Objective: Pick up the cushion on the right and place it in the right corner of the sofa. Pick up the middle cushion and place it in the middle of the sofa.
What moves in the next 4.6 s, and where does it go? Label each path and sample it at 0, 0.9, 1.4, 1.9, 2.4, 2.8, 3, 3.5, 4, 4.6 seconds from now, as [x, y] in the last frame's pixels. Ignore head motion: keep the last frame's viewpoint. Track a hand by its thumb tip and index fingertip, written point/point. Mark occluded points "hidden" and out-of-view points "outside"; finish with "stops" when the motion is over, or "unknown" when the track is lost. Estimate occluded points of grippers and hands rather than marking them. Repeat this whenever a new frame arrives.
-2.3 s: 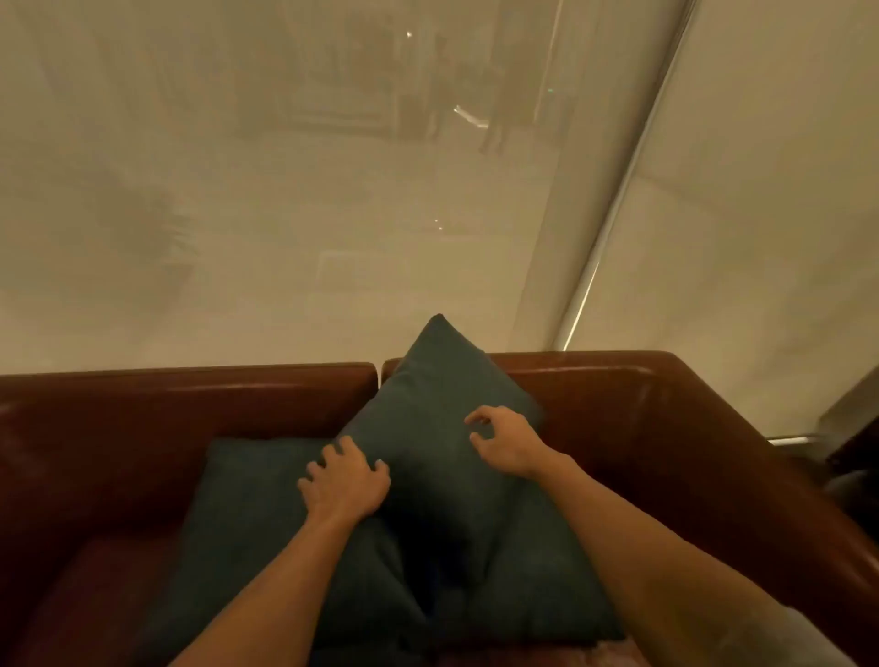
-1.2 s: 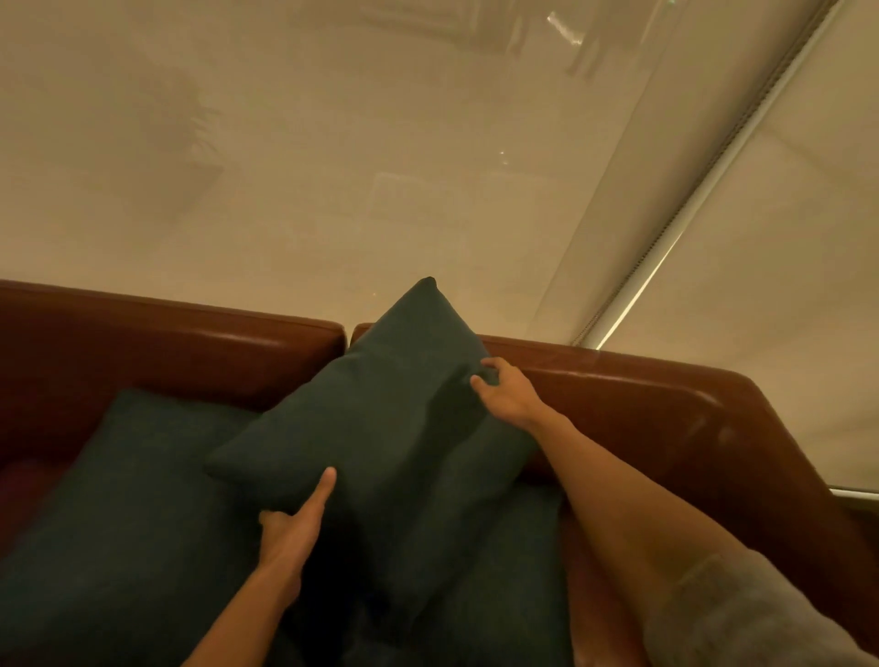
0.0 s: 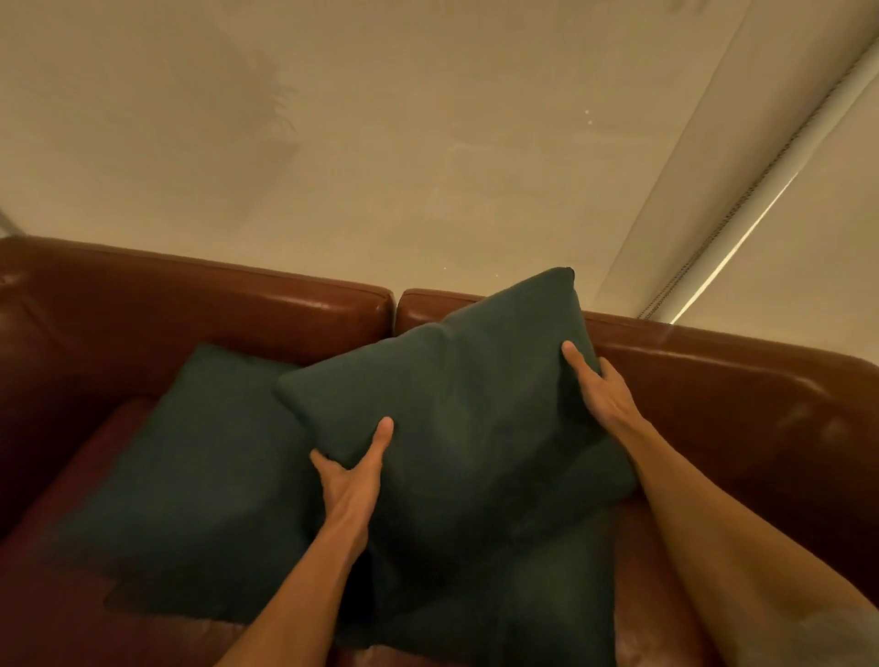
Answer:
dark teal cushion: [460, 419] [620, 501] [862, 628] outside outside outside outside [853, 660] stops
dark teal cushion: [508, 598] [508, 598] [508, 598] [508, 598] [508, 598] [508, 598] [508, 598] [508, 598] [508, 598] [499, 556]
left hand: [389, 418]/[331, 431] [511, 404]/[466, 382] [769, 460]/[699, 427] [867, 521]/[795, 486] [769, 543]/[716, 541] [784, 624]/[729, 585] [795, 644]/[739, 597] outside/[768, 631] [563, 557]/[568, 543] [437, 534]/[393, 509]
right hand: [568, 339]/[584, 355] [878, 567]/[845, 568] unknown

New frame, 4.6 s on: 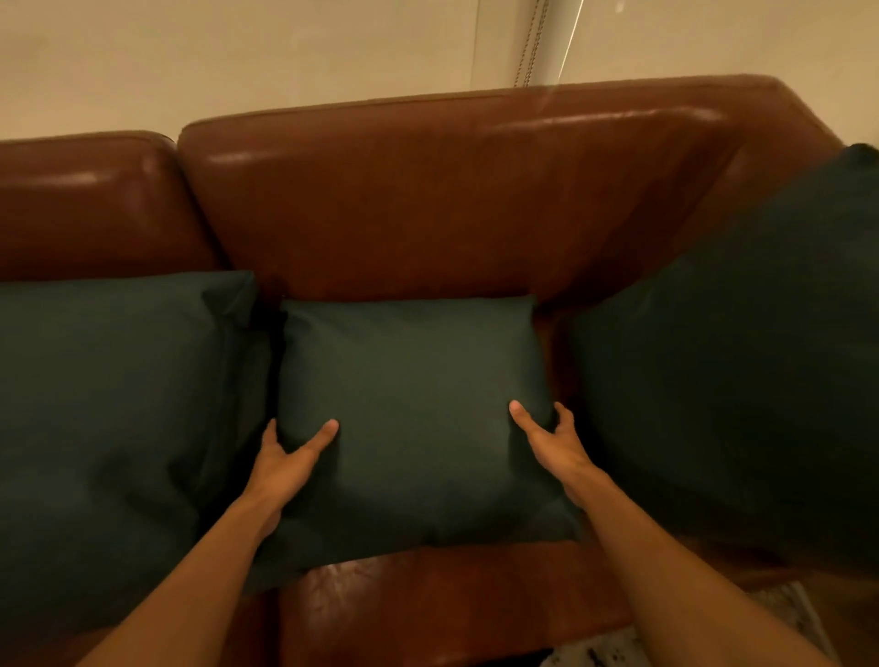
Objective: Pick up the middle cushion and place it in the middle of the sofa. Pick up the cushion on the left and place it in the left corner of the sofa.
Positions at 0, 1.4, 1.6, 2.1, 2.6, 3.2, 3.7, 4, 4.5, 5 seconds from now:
dark teal cushion: [416, 419] [466, 330] [469, 283] [479, 281] [480, 279] [487, 288] stops
left hand: [334, 425]/[278, 420] [363, 396]/[344, 410] [389, 369]/[386, 395] [468, 337]/[411, 332] [453, 344]/[401, 327] [433, 382]/[392, 356] [309, 449]/[269, 398] outside outside outside
right hand: [508, 398]/[552, 401] [613, 251]/[585, 272] [580, 194]/[558, 204] [523, 218]/[521, 181] [547, 249]/[626, 191] [565, 302]/[595, 252] [410, 427]/[388, 419] [303, 463]/[269, 460] outside [78, 462]/[71, 451]

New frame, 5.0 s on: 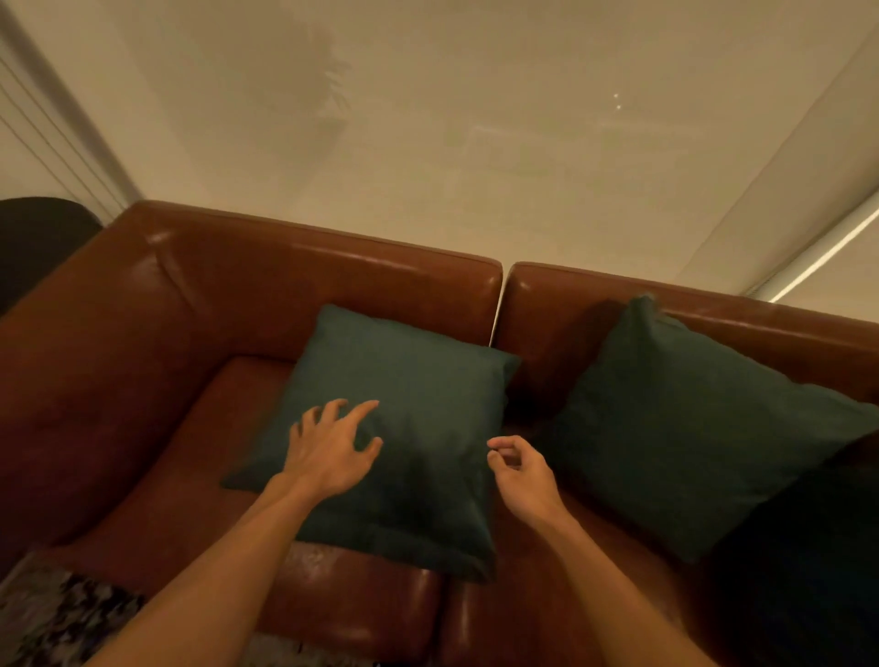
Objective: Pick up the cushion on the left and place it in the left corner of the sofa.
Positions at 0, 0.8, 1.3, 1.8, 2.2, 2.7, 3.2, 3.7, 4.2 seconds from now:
dark teal cushion: [391, 426] [397, 429] [400, 425] [337, 399] [236, 374] [180, 382] [181, 391] [162, 399] [180, 396]
left hand: [382, 438]/[376, 396] [375, 424]/[339, 362] [343, 390]/[295, 377] [257, 401]/[233, 409] [145, 427]/[135, 434] [121, 395]/[166, 418] [93, 403]/[31, 451] [99, 393]/[33, 436] [132, 424]/[91, 435]
right hand: [491, 455]/[487, 448] [445, 401]/[495, 415] [430, 397]/[467, 413] [358, 340]/[370, 362] [201, 312]/[224, 325] [94, 345]/[94, 338] [96, 344]/[90, 347] [72, 342]/[59, 341] [216, 374]/[208, 353]

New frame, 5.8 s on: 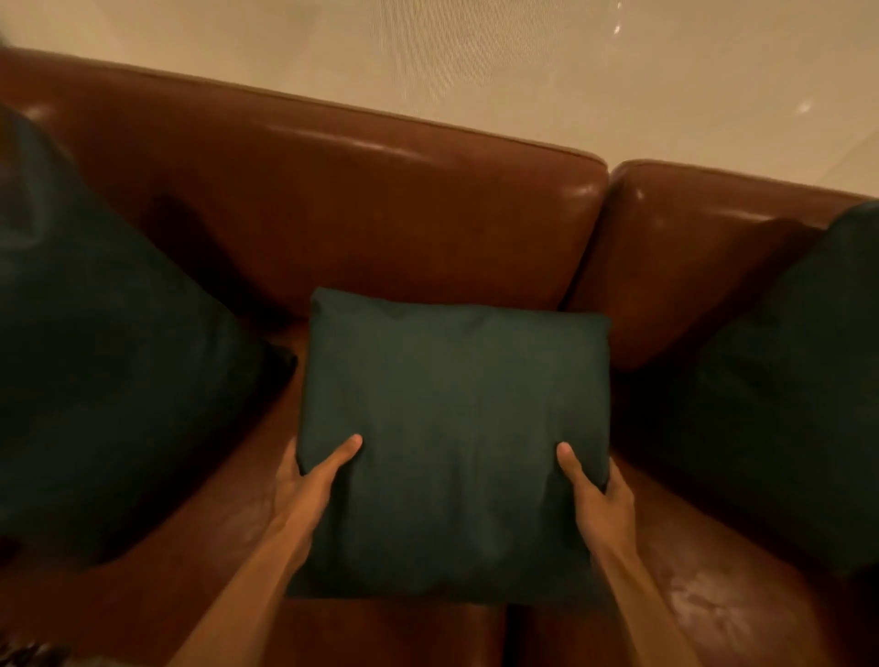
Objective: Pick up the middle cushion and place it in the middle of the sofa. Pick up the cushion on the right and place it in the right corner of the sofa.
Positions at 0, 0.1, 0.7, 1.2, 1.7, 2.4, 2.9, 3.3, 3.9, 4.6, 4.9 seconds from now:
dark teal cushion: [456, 447] [458, 433] [447, 277] [430, 294] [407, 309] [407, 309] [407, 309] [407, 309] hidden hidden hidden
left hand: [361, 434]/[327, 418] [355, 433]/[320, 416] [404, 368]/[378, 371] [406, 407]/[390, 414] [504, 461]/[513, 455] outside outside outside outside outside outside
right hand: [562, 442]/[576, 441] [567, 434]/[581, 426] [560, 221]/[555, 212] [523, 245]/[537, 207] [716, 386]/[699, 359] outside outside outside outside outside outside

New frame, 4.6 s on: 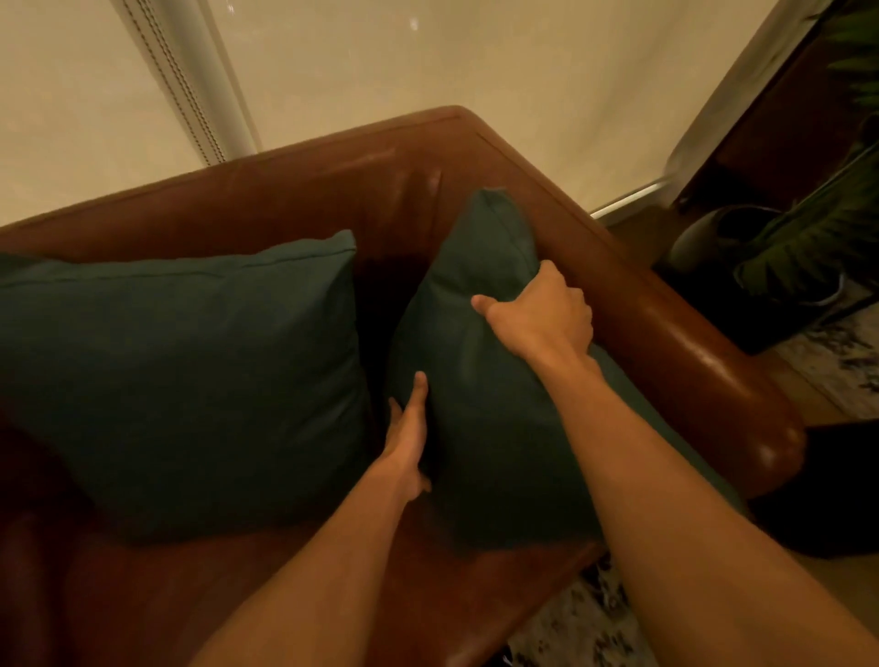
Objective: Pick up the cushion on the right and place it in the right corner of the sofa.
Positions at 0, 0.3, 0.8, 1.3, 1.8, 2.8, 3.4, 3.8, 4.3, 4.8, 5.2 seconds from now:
dark teal cushion: [508, 392] [515, 407] [583, 442] [622, 478] [576, 440] [544, 439] [653, 355] [659, 406] [618, 392] [639, 395] [620, 460]
left hand: [424, 369]/[393, 392] [431, 389]/[399, 403] [425, 354]/[402, 370] [436, 325]/[407, 345] [408, 268]/[398, 266] [498, 259]/[488, 246] [437, 342]/[410, 331] [505, 305]/[488, 305] [487, 266]/[502, 268] [566, 261]/[540, 295] [617, 350]/[585, 354]
right hand: [475, 293]/[531, 277] [504, 316]/[556, 305] [650, 386]/[698, 366] [737, 489]/[793, 455] [735, 494]/[773, 458] [497, 306]/[527, 287] [868, 306]/outside [865, 411]/[861, 390] [868, 421]/outside [704, 224]/[767, 164] [743, 317]/[754, 314]

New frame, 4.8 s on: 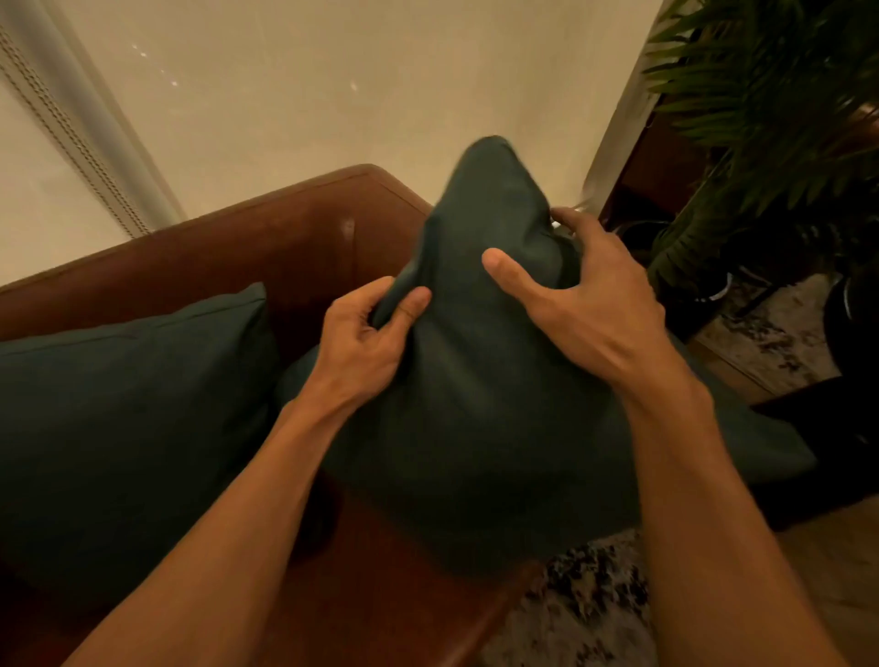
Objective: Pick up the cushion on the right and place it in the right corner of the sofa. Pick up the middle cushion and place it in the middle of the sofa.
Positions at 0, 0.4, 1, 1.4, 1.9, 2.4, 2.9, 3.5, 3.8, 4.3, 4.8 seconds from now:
dark teal cushion: [501, 392] [505, 451] [488, 461] [471, 419] [431, 410] [411, 387] stops
dark teal cushion: [124, 440] [124, 440] [124, 440] [124, 440] [124, 440] [124, 440] [124, 440] [124, 440] [141, 441] [108, 458] [11, 498]
left hand: [423, 289]/[413, 319] [485, 357]/[465, 364] [361, 327]/[306, 365] [330, 287]/[336, 304] [340, 295]/[325, 281] [291, 366]/[291, 344] outside outside outside outside outside
right hand: [488, 252]/[553, 200] [568, 318]/[575, 314] [573, 376]/[606, 343] [611, 391]/[648, 377] [535, 451]/[563, 440] [446, 407]/[443, 391] [128, 432]/[108, 417] [167, 319]/[223, 282] [214, 307]/[275, 298] [131, 309]/[169, 247] outside

